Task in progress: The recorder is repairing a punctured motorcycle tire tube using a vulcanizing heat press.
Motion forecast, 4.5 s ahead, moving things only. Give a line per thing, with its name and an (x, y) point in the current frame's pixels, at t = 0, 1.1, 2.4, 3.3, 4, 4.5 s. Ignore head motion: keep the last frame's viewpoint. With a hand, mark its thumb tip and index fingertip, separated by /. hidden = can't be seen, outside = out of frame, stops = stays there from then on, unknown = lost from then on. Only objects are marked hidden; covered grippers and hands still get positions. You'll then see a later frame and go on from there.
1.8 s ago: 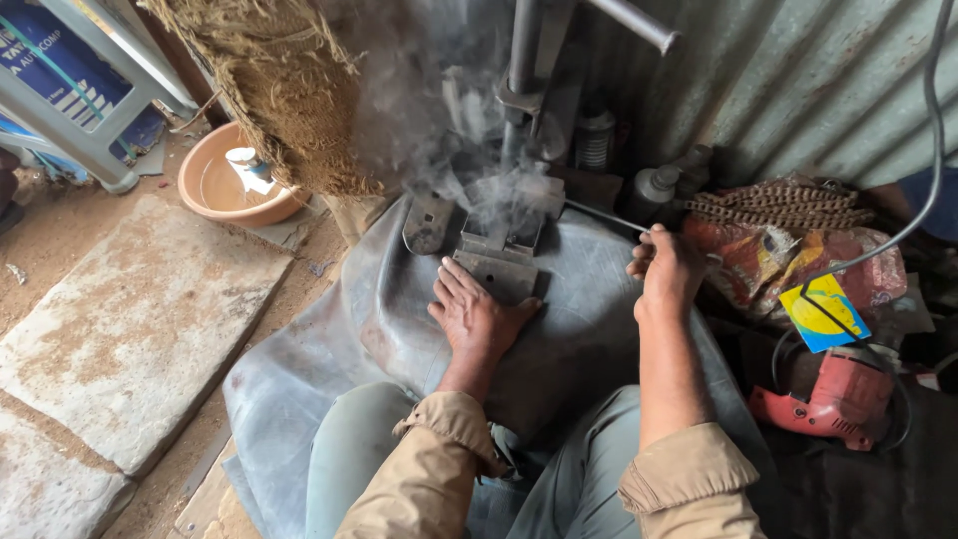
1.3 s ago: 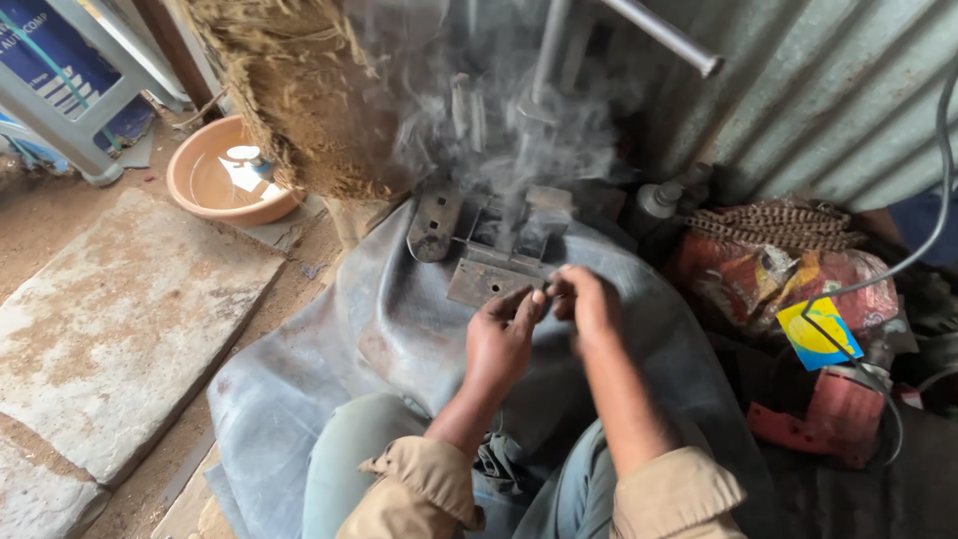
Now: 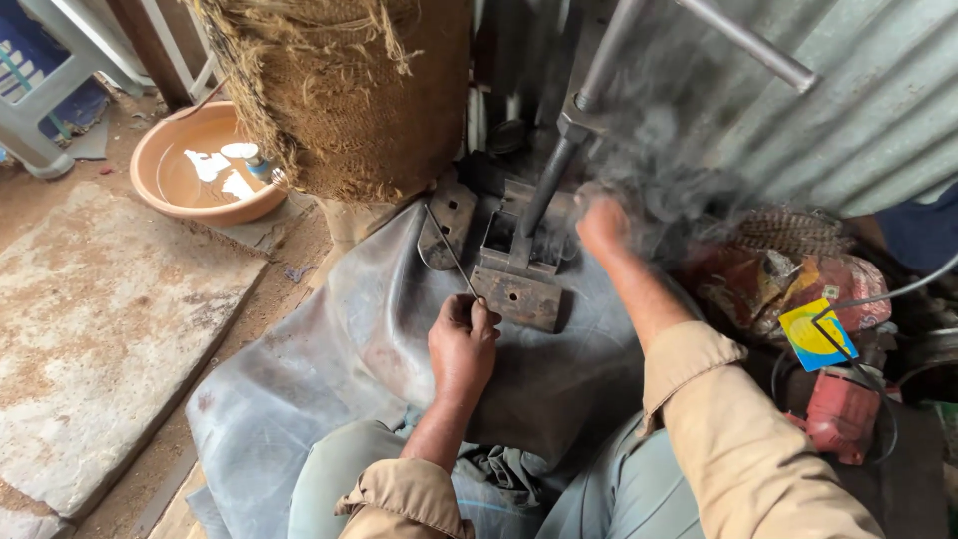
thin metal rod: (452, 252) (464, 260) (488, 265) (518, 271) (530, 271) (587, 253)
left hand: (481, 298)/(484, 306) (487, 308)/(482, 309) (514, 310)/(512, 314) (546, 324)/(540, 320) (550, 328)/(542, 324) (536, 328)/(528, 322)
right hand: (579, 206)/(583, 205) (625, 269)/(636, 273) (558, 319)/(567, 318) (557, 333)/(553, 334) (569, 326)/(563, 332) (608, 308)/(609, 321)

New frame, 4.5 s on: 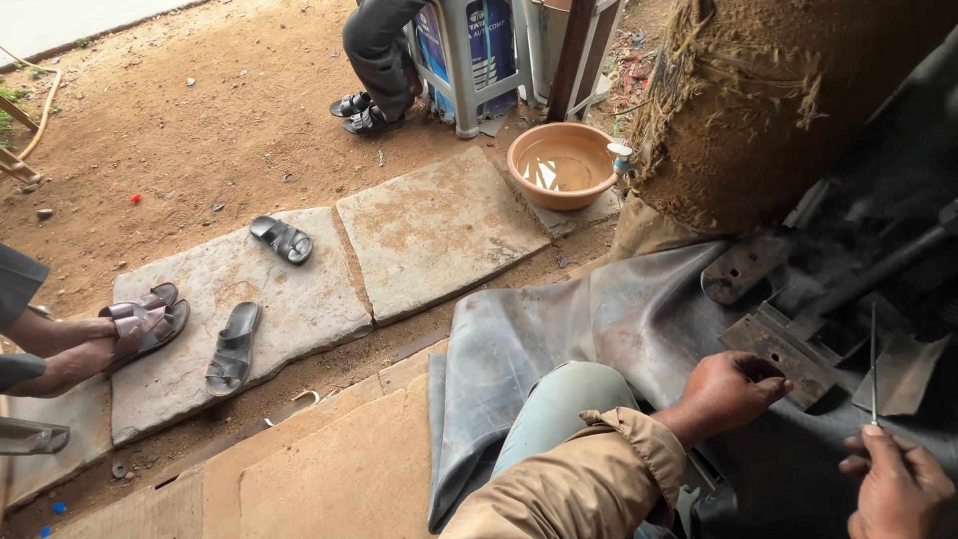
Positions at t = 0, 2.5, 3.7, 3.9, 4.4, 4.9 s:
thin metal rod: (874, 364) hidden outside outside outside outside
left hand: (791, 386)/(778, 382) (781, 449)/(757, 377) (751, 465)/(742, 389) (751, 432)/(730, 386) (773, 414)/(754, 397) (763, 405)/(747, 376)

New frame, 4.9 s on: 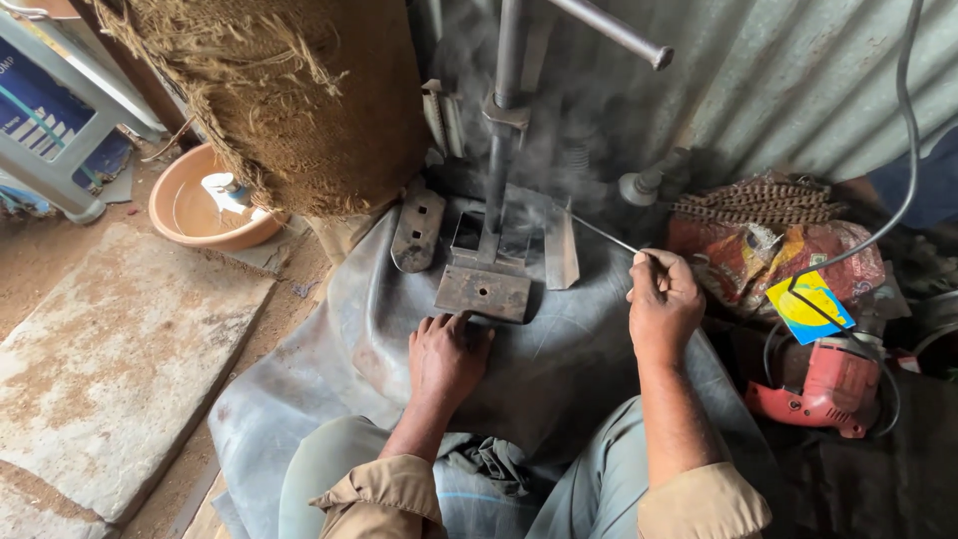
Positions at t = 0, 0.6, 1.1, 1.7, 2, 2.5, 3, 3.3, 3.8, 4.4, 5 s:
thin metal rod: (602, 232) (595, 239) (587, 238) (586, 249) (586, 252) (568, 258) (574, 259) (577, 258) (574, 260) (565, 270) (568, 268)
left hand: (490, 334)/(469, 315) (488, 334)/(469, 321) (356, 303)/(314, 299) (462, 342)/(439, 318) (472, 345)/(450, 321) (469, 343)/(454, 328) (469, 344)/(454, 329) (469, 344)/(456, 334) (471, 335)/(456, 331) (468, 333)/(452, 331) (461, 333)/(444, 320)
right hand: (638, 257)/(638, 257) (630, 258)/(630, 259) (625, 259)/(626, 260) (618, 262)/(621, 265) (614, 262)/(617, 263) (611, 270)/(616, 270) (618, 274)/(623, 272) (616, 272)/(622, 268) (615, 275)/(619, 268) (602, 292)/(610, 293) (606, 284)/(613, 287)

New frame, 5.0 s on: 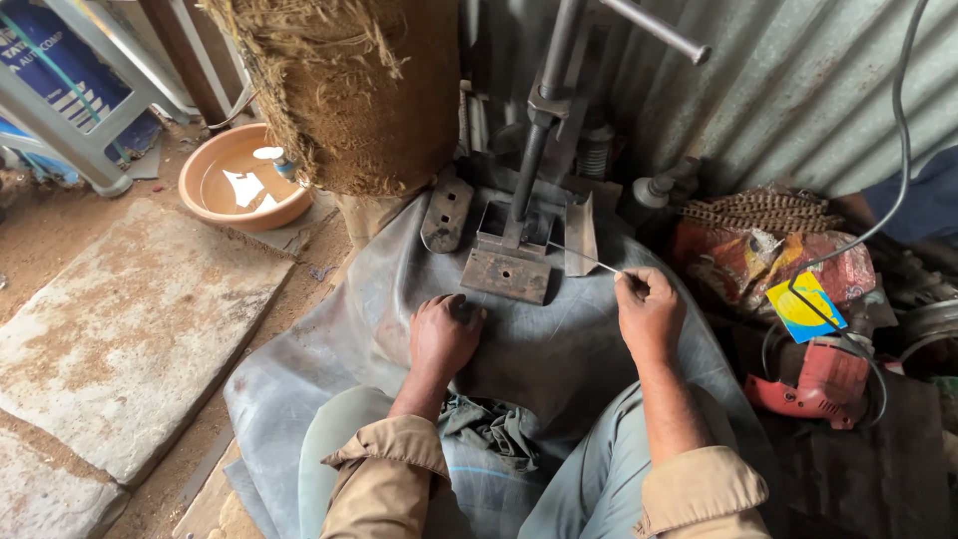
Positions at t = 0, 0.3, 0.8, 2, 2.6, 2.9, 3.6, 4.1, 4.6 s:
thin metal rod: (585, 258) (588, 254) (588, 254) (588, 254) (591, 256) (587, 254) (586, 252) (589, 253) (588, 231)
right hand: (620, 273)/(626, 277) (624, 270)/(630, 274) (627, 270)/(630, 275) (626, 268)/(629, 273) (628, 267)/(630, 272) (626, 269)/(628, 274) (624, 266)/(626, 271) (626, 266)/(628, 270) (618, 239)/(625, 244)

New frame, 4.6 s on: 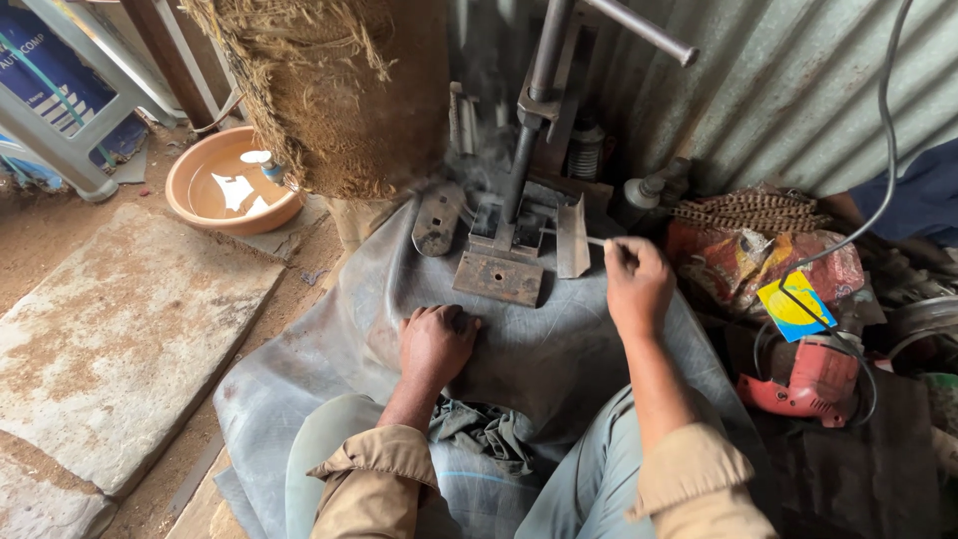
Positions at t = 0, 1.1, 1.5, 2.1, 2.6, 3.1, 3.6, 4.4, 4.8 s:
thin metal rod: (578, 237) (540, 220) (536, 209) (532, 210) (535, 208) (542, 223) (561, 240) (622, 94) (597, 53)
left hand: (476, 325)/(461, 318) (477, 311)/(463, 294) (480, 314)/(466, 300) (484, 317)/(468, 303) (483, 318)/(467, 304) (467, 303)/(458, 294) (431, 285)/(441, 282) (445, 295)/(443, 297) (443, 291)/(443, 295)
right hand: (608, 245)/(615, 249) (555, 208)/(566, 210) (557, 202)/(568, 204) (547, 205)/(557, 209) (552, 203)/(561, 207) (562, 208)/(571, 209) (596, 222)/(604, 228) (683, 104)/(683, 105) (637, 35)/(650, 41)

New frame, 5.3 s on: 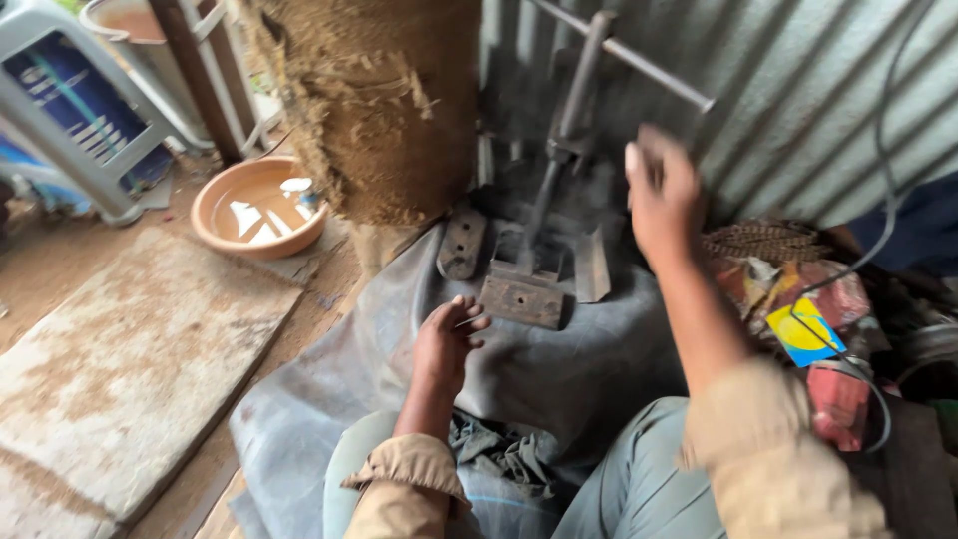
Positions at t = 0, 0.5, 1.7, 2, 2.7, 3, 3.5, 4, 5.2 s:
bent sheet metal piece: (591, 266) (591, 266) (591, 266) (591, 266) (591, 266) (591, 266) (591, 255) (594, 258) (574, 257)
left hand: (457, 300)/(471, 301) (466, 311)/(486, 304) (465, 315)/(486, 308) (465, 316)/(486, 310) (480, 315)/(486, 320) (481, 319)/(483, 323) (490, 325)/(488, 329) (496, 324)/(491, 328) (450, 253)/(441, 267)
right hand: (626, 155)/(635, 137) (541, 348)/(538, 317) (538, 352)/(538, 319) (541, 351)/(540, 321) (652, 274)/(654, 263) (641, 281)/(649, 288) (598, 278)/(607, 291) (591, 287)/(600, 302) (588, 284)/(610, 305)

